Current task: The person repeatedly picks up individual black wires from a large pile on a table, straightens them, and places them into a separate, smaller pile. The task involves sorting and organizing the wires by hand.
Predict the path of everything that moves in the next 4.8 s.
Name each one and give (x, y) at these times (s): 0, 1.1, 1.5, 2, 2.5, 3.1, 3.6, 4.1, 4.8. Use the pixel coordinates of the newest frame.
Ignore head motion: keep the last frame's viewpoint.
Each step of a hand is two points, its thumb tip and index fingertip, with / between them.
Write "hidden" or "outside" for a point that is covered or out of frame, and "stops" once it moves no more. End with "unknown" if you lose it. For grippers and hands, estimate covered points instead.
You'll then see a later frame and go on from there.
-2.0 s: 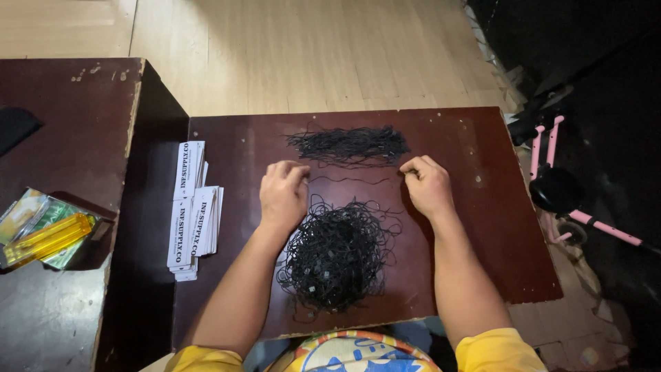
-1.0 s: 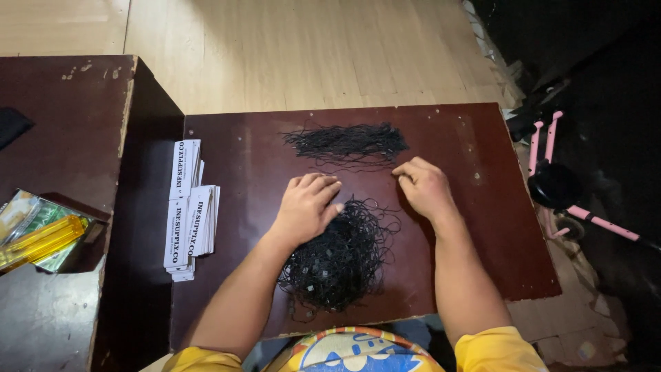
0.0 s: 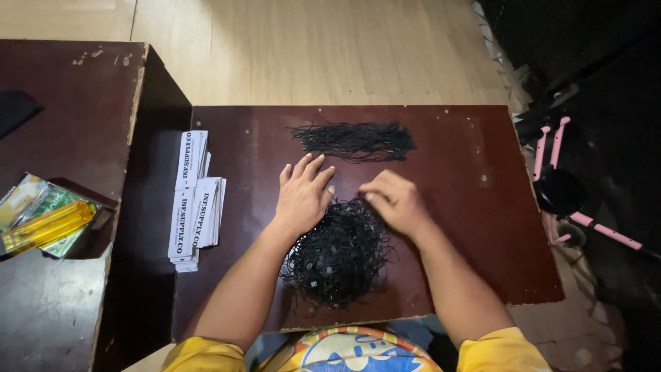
thin black wire: hidden (350, 206) (363, 199) (361, 198) (366, 197) (372, 178) (356, 201) (353, 175) (353, 168)
left hand: (332, 190)/(333, 171) (359, 220)/(361, 184) (350, 205)/(355, 204) (345, 207)/(357, 203) (352, 210)/(358, 207) (338, 195)/(339, 194) (361, 232)/(369, 213) (309, 173)/(307, 171) (305, 179)/(311, 164)
right hand: (368, 195)/(358, 189) (357, 200)/(354, 199) (373, 183)/(373, 188) (371, 190)/(366, 181) (378, 181)/(375, 179) (414, 160)/(412, 155) (360, 197)/(361, 200) (399, 172)/(397, 167) (404, 176)/(395, 168)

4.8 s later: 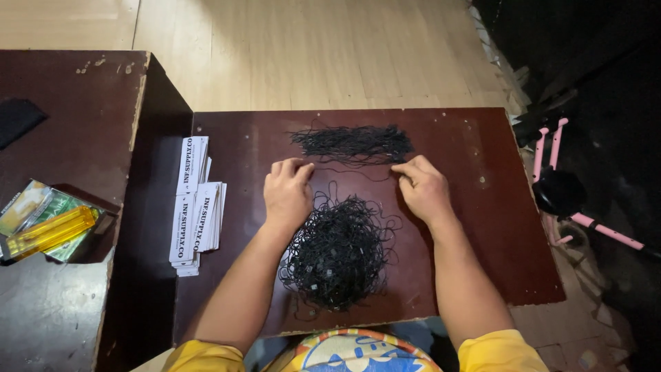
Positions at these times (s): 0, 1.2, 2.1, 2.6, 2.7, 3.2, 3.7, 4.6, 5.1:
thin black wire: hidden hidden hidden hidden hidden (351, 207) (354, 199) (350, 206) (380, 180)
left hand: (305, 184)/(311, 169) (332, 195)/(322, 169) (342, 200)/(338, 177) (315, 182)/(327, 174) (328, 189)/(337, 181) (338, 206)/(344, 196) (339, 204)/(345, 193) (369, 224)/(373, 190) (337, 193)/(341, 197)
right hand: (403, 179)/(394, 172) (402, 179)/(401, 170) (381, 188)/(375, 176) (370, 196)/(363, 193) (364, 209)/(359, 210) (357, 217)/(358, 215) (371, 202)/(362, 196) (355, 209)/(351, 207) (429, 159)/(426, 155)

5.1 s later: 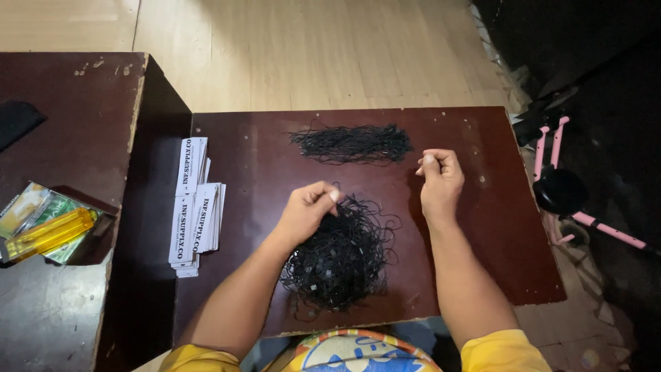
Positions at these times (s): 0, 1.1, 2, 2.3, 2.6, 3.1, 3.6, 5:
thin black wire: (379, 181) (354, 177) (356, 162) (355, 164) hidden hidden hidden hidden
thin black wire: hidden hidden hidden hidden hidden (346, 204) (344, 211) (353, 172)
left hand: (336, 194)/(340, 198) (312, 187)/(314, 175) (332, 188)/(308, 159) (327, 186)/(306, 155) (325, 196)/(328, 195) (328, 200)/(322, 197) (342, 212)/(344, 212) (311, 179)/(304, 177)
right hand: (429, 159)/(426, 154) (406, 182)/(396, 179) (399, 179)/(400, 165) (399, 178)/(400, 164) (359, 209)/(350, 204) (357, 208)/(352, 205) (343, 215)/(342, 206) (399, 175)/(397, 170)

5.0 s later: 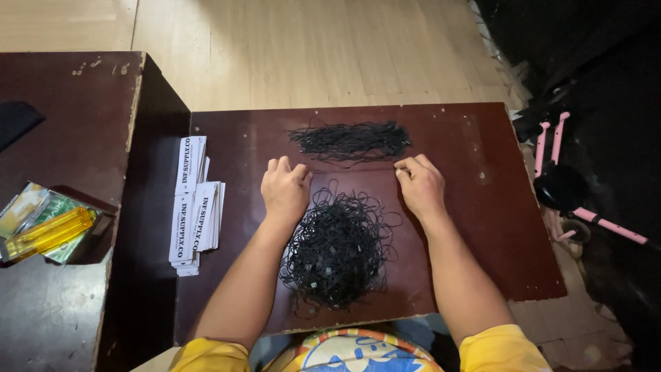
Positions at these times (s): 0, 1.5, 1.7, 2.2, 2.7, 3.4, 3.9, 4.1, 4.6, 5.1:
thin black wire: hidden hidden hidden hidden (341, 210) (372, 179) (357, 172) (350, 174) (357, 168) (353, 171)
left hand: (310, 177)/(303, 175) (323, 182)/(307, 158) (323, 183)/(306, 157) (325, 181)/(330, 169) (332, 186)/(337, 180) (341, 204)/(342, 204) (315, 182)/(312, 179) (322, 183)/(317, 154) (314, 176)/(315, 175) (309, 178)/(308, 166)
right hand: (398, 172)/(397, 167) (396, 176)/(397, 161) (397, 176)/(396, 159) (333, 245)/(332, 243) (346, 216)/(347, 218) (410, 160)/(407, 158) (408, 166)/(405, 160) (385, 180)/(381, 175) (407, 165)/(405, 158) (401, 171)/(400, 165)

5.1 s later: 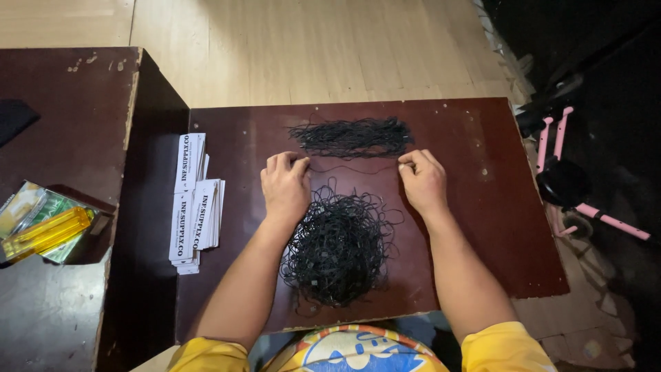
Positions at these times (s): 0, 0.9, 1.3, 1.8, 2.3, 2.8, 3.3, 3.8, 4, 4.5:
thin black wire: hidden hidden hidden hidden (335, 197) (345, 196) (351, 201) (348, 199) stops
left hand: (309, 175)/(308, 164) (322, 183)/(308, 159) (325, 184)/(308, 156) (311, 177)/(314, 173) (325, 189)/(328, 187) (332, 189)/(337, 181) (348, 209)/(348, 199) (341, 201)/(341, 201) stops
right hand: (402, 168)/(401, 162) (405, 173)/(401, 160) (404, 173)/(401, 160) (363, 213)/(357, 206) (343, 203)/(341, 203) (357, 199)/(354, 199) (358, 200)/(356, 194) (353, 198)/(352, 195) (347, 203)/(347, 197) (347, 201)/(345, 196)

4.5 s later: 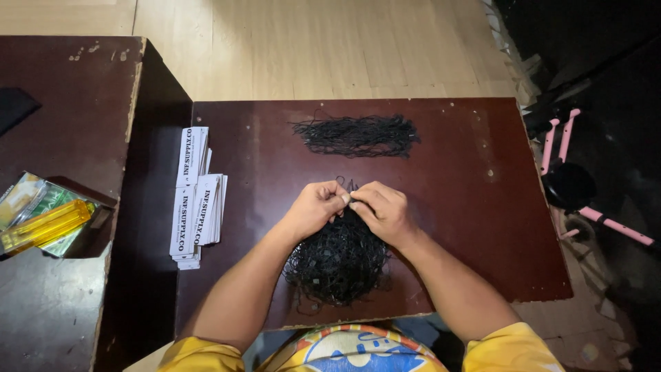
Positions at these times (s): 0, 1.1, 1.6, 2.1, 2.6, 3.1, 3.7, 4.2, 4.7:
thin black wire: (348, 199) (350, 197) (356, 198) (361, 202) (361, 169) (356, 164) (357, 156) (356, 155) hidden
left hand: (347, 201)/(348, 203) (341, 189)/(342, 191) (352, 202)/(345, 203) (354, 203)/(353, 208) (318, 173)/(313, 173) (300, 168)/(303, 161) (313, 176)/(313, 159) (320, 179)/(311, 149) (312, 174)/(311, 164)
right hand: (352, 200)/(350, 196) (365, 195)/(359, 191) (364, 193)/(357, 188) (364, 191)/(364, 191) (410, 159)/(410, 161) (421, 161)/(418, 157) (407, 172)/(400, 164) (400, 172)/(395, 158) (367, 196)/(361, 196)

